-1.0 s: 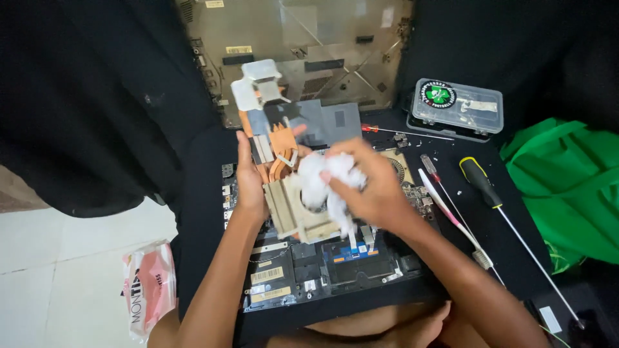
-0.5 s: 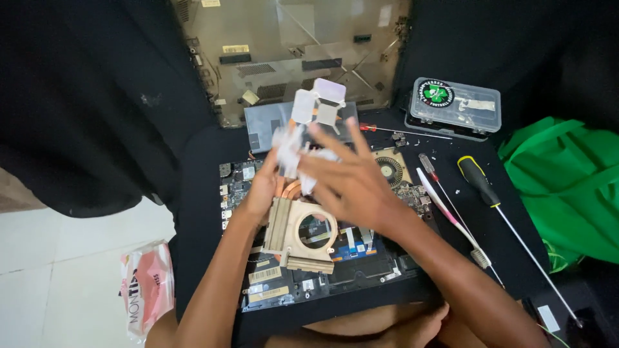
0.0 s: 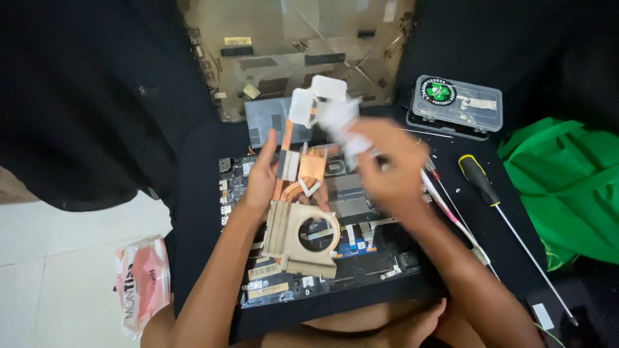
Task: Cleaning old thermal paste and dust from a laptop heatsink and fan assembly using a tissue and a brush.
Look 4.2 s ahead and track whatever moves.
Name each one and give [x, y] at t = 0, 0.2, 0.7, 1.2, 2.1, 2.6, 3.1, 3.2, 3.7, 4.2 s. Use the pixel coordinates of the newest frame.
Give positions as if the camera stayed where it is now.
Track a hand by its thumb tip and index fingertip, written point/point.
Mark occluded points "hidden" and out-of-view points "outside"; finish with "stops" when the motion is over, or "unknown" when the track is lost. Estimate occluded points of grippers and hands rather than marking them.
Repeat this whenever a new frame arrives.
crumpled white tissue: [343, 126] [427, 106] stops
pink and white toothbrush: [455, 218] [455, 218] [446, 211] [401, 159] [352, 142] [352, 157] [362, 143] [369, 131] [363, 148] [370, 136]
left hand: [271, 149]/[290, 131] [260, 128]/[324, 138] [277, 123]/[334, 151] [284, 138]/[327, 137] [279, 134]/[310, 135] [281, 128]/[316, 133] [287, 131]/[316, 134] [288, 129]/[315, 133] [285, 129]/[307, 138] [284, 130]/[315, 134]
right hand: [360, 141]/[345, 133] [435, 110]/[428, 92] [435, 210]/[435, 197] [457, 156]/[410, 143] [360, 153]/[355, 152] [363, 159]/[354, 167] [373, 150]/[363, 148] [378, 142]/[369, 138] [370, 155]/[361, 154] [373, 142]/[365, 140]

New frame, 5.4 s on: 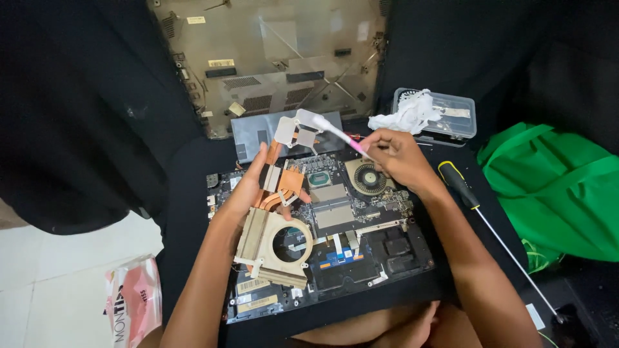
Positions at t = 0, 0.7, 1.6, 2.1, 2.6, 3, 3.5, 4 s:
pink and white toothbrush: [353, 144] [353, 156] [345, 155] [344, 149] [337, 149] [335, 156] [334, 155] [348, 144]
left hand: [259, 144]/[290, 141] [262, 148]/[287, 143] [269, 151]/[294, 146] stops
right hand: [369, 148]/[360, 147] [368, 156]/[359, 156] [362, 157]/[352, 155] [353, 155]/[342, 143] [347, 162]/[333, 147] [348, 166]/[335, 156] [347, 162]/[335, 150] [357, 154]/[346, 141]

